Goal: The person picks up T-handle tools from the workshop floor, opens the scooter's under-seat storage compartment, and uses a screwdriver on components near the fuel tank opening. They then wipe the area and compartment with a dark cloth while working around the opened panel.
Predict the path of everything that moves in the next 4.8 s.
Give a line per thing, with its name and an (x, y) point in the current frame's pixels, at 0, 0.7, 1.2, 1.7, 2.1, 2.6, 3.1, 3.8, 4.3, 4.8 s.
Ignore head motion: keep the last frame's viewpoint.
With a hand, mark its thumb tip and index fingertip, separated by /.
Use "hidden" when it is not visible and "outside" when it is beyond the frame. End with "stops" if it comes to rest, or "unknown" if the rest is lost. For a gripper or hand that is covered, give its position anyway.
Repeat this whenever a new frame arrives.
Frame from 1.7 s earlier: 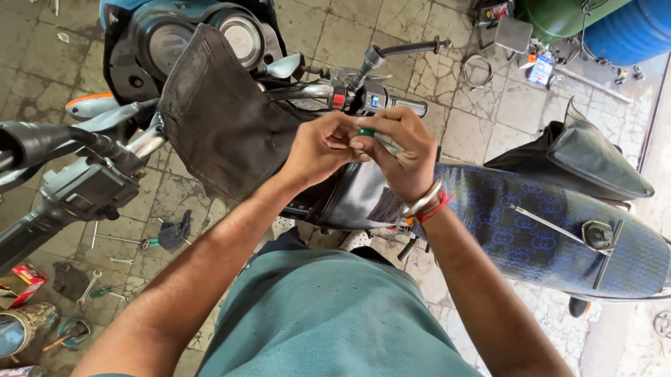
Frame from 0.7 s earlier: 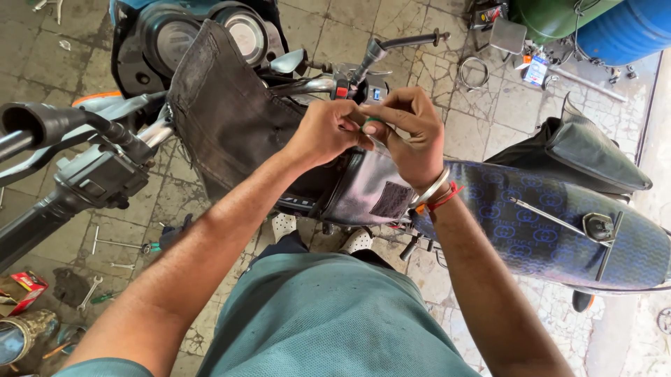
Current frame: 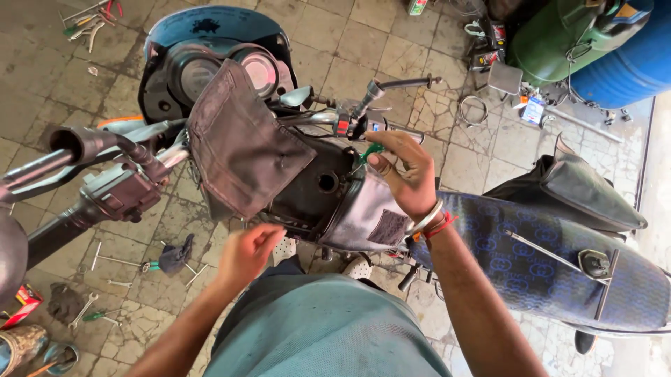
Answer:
green-handled screwdriver: (369, 154) (390, 151) (372, 159) (358, 164) (358, 160) (361, 157) (349, 158) (364, 157) stops
black leather tank cover flap: (243, 141) (239, 177) (236, 191) stops
black tank cover with velcro patch: (369, 215) (369, 215) (369, 215) (369, 215) (371, 213) (382, 210) (376, 216) (389, 204) (383, 215) (383, 215)
left hand: (279, 236)/(278, 231) (216, 205)/(210, 218) (175, 201)/(154, 224) (300, 241)/(298, 237) (362, 248)/(350, 212) (382, 226)/(373, 197) (374, 232)/(358, 195) (396, 218)/(379, 189) (363, 196)/(359, 192) (343, 181)/(344, 173)
right hand: (376, 156)/(372, 134) (395, 147)/(404, 132) (385, 151)/(388, 133) (370, 154)/(365, 141) (375, 150)/(367, 136) (371, 151)/(365, 132) (350, 150)/(348, 135) (372, 149)/(366, 138) (366, 158)/(359, 142) (369, 149)/(358, 137)

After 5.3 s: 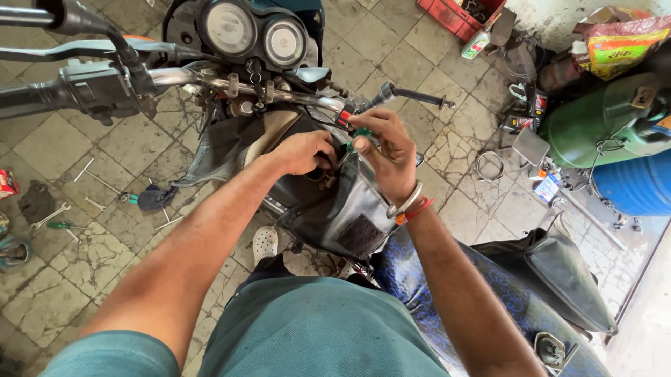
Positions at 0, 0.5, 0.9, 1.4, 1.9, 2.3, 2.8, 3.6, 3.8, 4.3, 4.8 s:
green-handled screwdriver: (356, 138) (350, 145) (345, 145) (348, 147) (345, 142) (349, 143) (444, 198) (507, 336) (542, 364) outside outside
left hand: (325, 168)/(335, 166) (333, 181)/(323, 178) (336, 176)/(328, 174) (337, 176)/(325, 176) (338, 177)/(323, 174) (337, 173)/(322, 175) (357, 210)/(352, 200) (478, 313)/(488, 306) (499, 327)/(513, 307) (416, 257)/(417, 248) (413, 246)/(414, 239)
right hand: (358, 138)/(353, 121) (359, 142)/(347, 125) (356, 144)/(342, 125) (349, 145)/(347, 127) (339, 147)/(338, 124) (357, 144)/(346, 124) (460, 201)/(475, 185) (483, 322)/(478, 320) (523, 343)/(523, 344) outside outside

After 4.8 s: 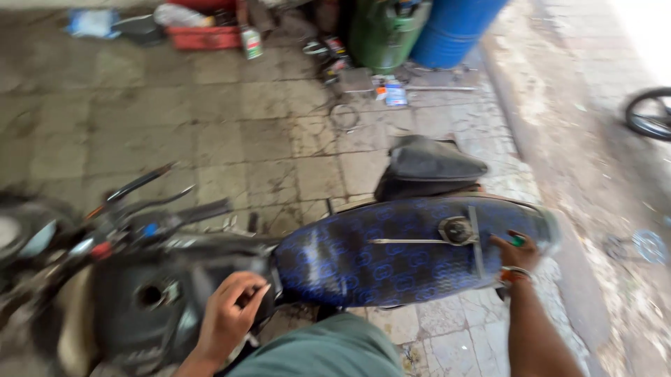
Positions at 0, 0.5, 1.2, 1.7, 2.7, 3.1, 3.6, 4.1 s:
green-handled screwdriver: (516, 241) (397, 207) (143, 298) (128, 315) hidden hidden (67, 336) hidden
left hand: (264, 290)/(260, 284) (176, 327)/(168, 330) (149, 324)/(138, 322) (148, 321)/(141, 320) (155, 315)/(155, 320) (141, 321)/(131, 316) (144, 319)/(136, 320) (128, 311)/(115, 304)
right hand: (493, 236)/(511, 232) (407, 179)/(402, 208) (109, 321)/(125, 312) (93, 343)/(112, 328) (63, 355)/(121, 339) (93, 318)/(122, 337) (64, 348)/(50, 337) (85, 344)/(42, 344)

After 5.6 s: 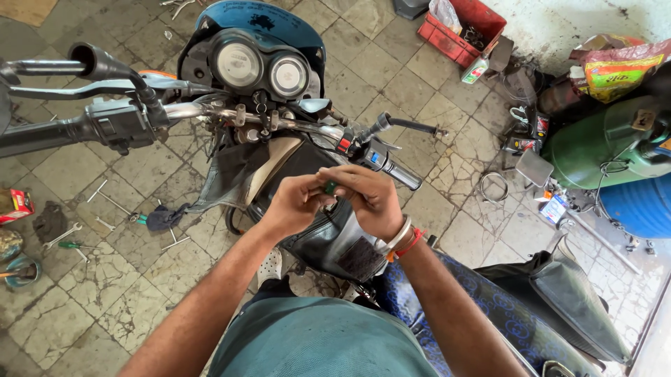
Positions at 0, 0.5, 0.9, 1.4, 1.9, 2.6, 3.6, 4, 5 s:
green-handled screwdriver: (330, 188) (332, 195) (332, 191) (333, 189) (334, 189) (380, 175) (353, 224) (395, 248) outside
small metal fuel cap bracket: hidden hidden hidden hidden hidden (333, 199) (341, 213) (370, 235) outside
left hand: (326, 199)/(337, 187) (340, 201)/(339, 191) (337, 201)/(341, 187) (333, 198)/(323, 193) (336, 213)/(322, 194) (325, 212)/(319, 206) (331, 227)/(323, 221) (316, 212)/(315, 208) (359, 219)/(344, 218)
right hand: (339, 189)/(324, 171) (329, 202)/(325, 181) (343, 191)/(327, 181) (328, 202)/(326, 176) (347, 184)/(330, 173) (368, 170)/(378, 152) (338, 226)/(346, 213) (370, 246)/(381, 231) outside

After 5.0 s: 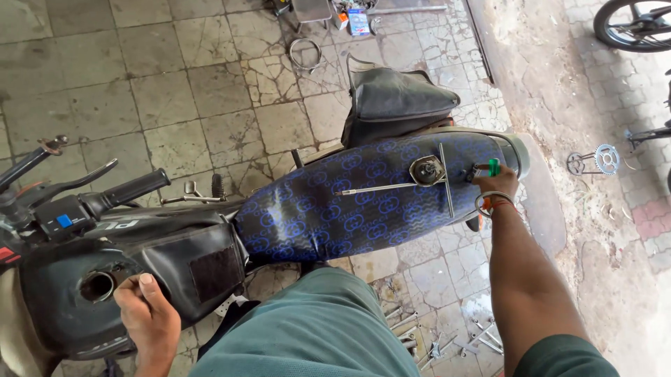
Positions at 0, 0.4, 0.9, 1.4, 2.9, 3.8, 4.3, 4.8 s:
green-handled screwdriver: (493, 168) (376, 188) (125, 324) (124, 320) (483, 176) (485, 149) (483, 147) hidden
left hand: (149, 277)/(144, 285) (143, 284)/(148, 280) (130, 302)/(150, 282) (140, 303)/(149, 286) (167, 284)/(145, 280) (172, 283)/(142, 277) (167, 285)/(142, 278) (161, 344)/(123, 336)
right hand: (474, 180)/(482, 166) (376, 177)/(378, 170) (137, 317)/(116, 319) (133, 320)/(126, 313) (464, 179)/(471, 177) (482, 161)/(486, 152) (485, 156)/(495, 150) unknown

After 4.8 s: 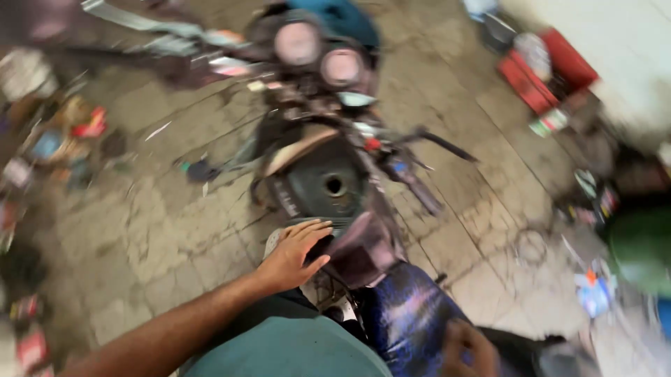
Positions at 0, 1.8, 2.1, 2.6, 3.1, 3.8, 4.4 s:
dark cloth: (201, 171) (179, 146) (93, 149) (124, 166) (306, 226) (333, 201) (347, 183)
left hand: (325, 257)/(327, 228) (186, 260)/(180, 249) (88, 157)/(70, 140) (138, 166)/(140, 163) (306, 212)/(312, 205) (323, 194)/(344, 174) (323, 195)/(344, 173)

